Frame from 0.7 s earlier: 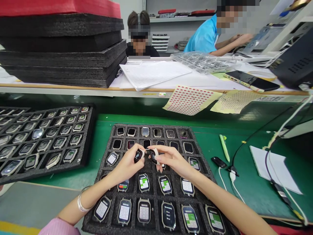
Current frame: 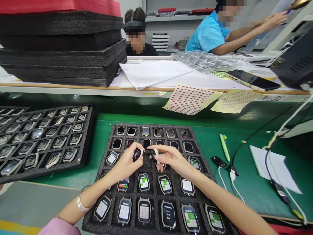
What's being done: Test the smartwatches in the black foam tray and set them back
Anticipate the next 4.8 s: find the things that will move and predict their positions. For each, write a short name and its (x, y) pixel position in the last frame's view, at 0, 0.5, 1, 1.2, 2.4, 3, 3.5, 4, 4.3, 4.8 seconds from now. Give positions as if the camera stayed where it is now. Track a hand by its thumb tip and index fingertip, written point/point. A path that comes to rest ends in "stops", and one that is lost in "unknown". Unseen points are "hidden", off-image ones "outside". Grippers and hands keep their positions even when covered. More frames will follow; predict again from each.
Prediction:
left hand: (141, 155)/(144, 151) (140, 154)/(142, 151) (141, 150)/(145, 142) (140, 149)/(144, 141) (144, 158)/(145, 147) (142, 157)/(145, 150) (141, 157)/(144, 149) (141, 154)/(142, 146) (141, 154)/(142, 146) (140, 149)/(144, 142)
right hand: (155, 156)/(148, 146) (155, 157)/(148, 148) (158, 153)/(152, 142) (159, 152)/(153, 138) (155, 155)/(148, 144) (156, 158)/(148, 147) (155, 158)/(147, 147) (156, 157)/(148, 146) (156, 158)/(148, 146) (157, 149)/(152, 144)

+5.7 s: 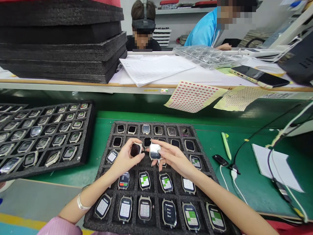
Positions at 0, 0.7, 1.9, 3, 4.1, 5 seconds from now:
silver smartwatch: (136, 149) (136, 149) (171, 106) (169, 118) (168, 122) (175, 167)
silver smartwatch: (155, 151) (156, 153) (166, 166) stops
left hand: (144, 153)/(142, 143) (145, 152)/(144, 140) (183, 108)/(181, 106) (180, 124)/(174, 111) (178, 126)/(172, 115) (182, 178)/(180, 145)
right hand: (159, 151)/(151, 139) (161, 150)/(151, 140) (195, 111)/(189, 107) (193, 105)/(186, 105) (189, 110)/(185, 110) (181, 164)/(181, 166)

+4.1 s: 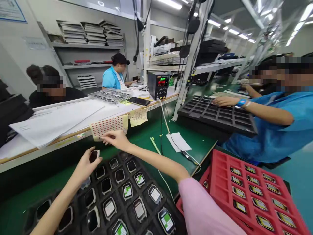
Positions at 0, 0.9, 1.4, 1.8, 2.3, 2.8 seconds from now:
silver smartwatch: (94, 156) (104, 202) (118, 202) (122, 181) (125, 168) (124, 168)
light green pen: (156, 146) (156, 146) (156, 146) (151, 142) (144, 150) (141, 154)
small red and white sticker: hidden hidden (120, 196) (124, 175) (127, 164) (127, 165)
left hand: (103, 155)/(98, 147) (114, 207)/(102, 175) (122, 207)/(123, 192) (125, 182)/(126, 172) (128, 170)/(129, 162) (128, 170)/(129, 164)
right hand: (102, 138)/(101, 139) (102, 195)/(103, 198) (151, 153)/(148, 149) (148, 146)/(149, 143) (131, 153)/(132, 155) (127, 161)/(129, 164)

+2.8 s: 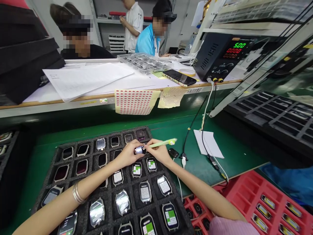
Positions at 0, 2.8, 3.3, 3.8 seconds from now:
light green pen: (162, 144) hidden (170, 136) (162, 146)

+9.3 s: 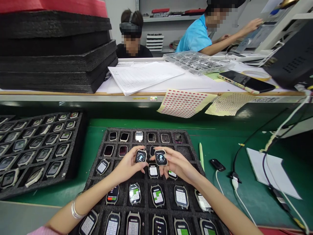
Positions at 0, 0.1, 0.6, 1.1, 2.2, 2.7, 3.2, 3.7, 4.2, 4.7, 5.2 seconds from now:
silver smartwatch: (161, 157) (161, 158) (161, 158) (159, 160) (160, 162) (160, 163) (160, 162) (160, 161) (160, 159) (161, 160) (169, 161)
left hand: (146, 163)/(145, 148) (145, 161)/(145, 148) (144, 162)/(148, 151) (146, 166)/(148, 156) (144, 166)/(148, 156) (144, 165)/(148, 155) (142, 163)/(146, 154) (145, 164)/(146, 151) (143, 161)/(147, 151) (146, 162)/(149, 152) (147, 163)/(149, 153)
right hand: (164, 155)/(156, 149) (163, 156)/(156, 149) (163, 158)/(156, 146) (162, 161)/(155, 150) (161, 163)/(152, 153) (162, 165)/(153, 154) (161, 164)/(153, 153) (162, 162)/(153, 150) (162, 160)/(156, 148) (162, 159)/(156, 149) (169, 169)/(163, 150)

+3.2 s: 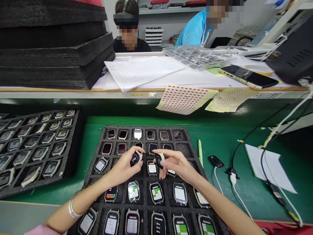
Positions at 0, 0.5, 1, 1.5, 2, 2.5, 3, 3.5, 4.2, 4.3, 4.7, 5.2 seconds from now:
silver smartwatch: (136, 159) (137, 157) (142, 157) (142, 158) (142, 159) (142, 160) (139, 168) (136, 171) stops
silver smartwatch: (159, 160) (159, 159) (159, 157) (161, 157) (169, 159) (184, 152) hidden hidden hidden hidden hidden hidden
silver smartwatch: hidden hidden hidden hidden hidden (167, 150) (170, 149) (162, 144) (164, 149) (163, 150) (161, 151) (160, 153)
silver smartwatch: (153, 148) (153, 148) (153, 148) (153, 148) (153, 148) (153, 148) (153, 148) (152, 147) (143, 153) stops
left hand: (140, 161)/(145, 151) (144, 162)/(145, 149) (142, 159)/(146, 149) (145, 160)/(148, 150) (146, 161)/(148, 151) (148, 161)/(148, 153) (141, 174)/(144, 160) (158, 149)/(158, 151) (153, 156)/(152, 148) (151, 155)/(151, 147) (149, 155)/(150, 144) (149, 156)/(151, 146)
right hand: (161, 162)/(153, 151) (162, 160)/(153, 148) (161, 158)/(155, 146) (161, 157)/(155, 146) (168, 167)/(163, 147) (176, 153)/(171, 145) (166, 149)/(165, 149) (165, 147)/(158, 133) (168, 148)/(159, 137) (168, 148)/(159, 138) (164, 151)/(156, 139) (162, 154)/(154, 143)

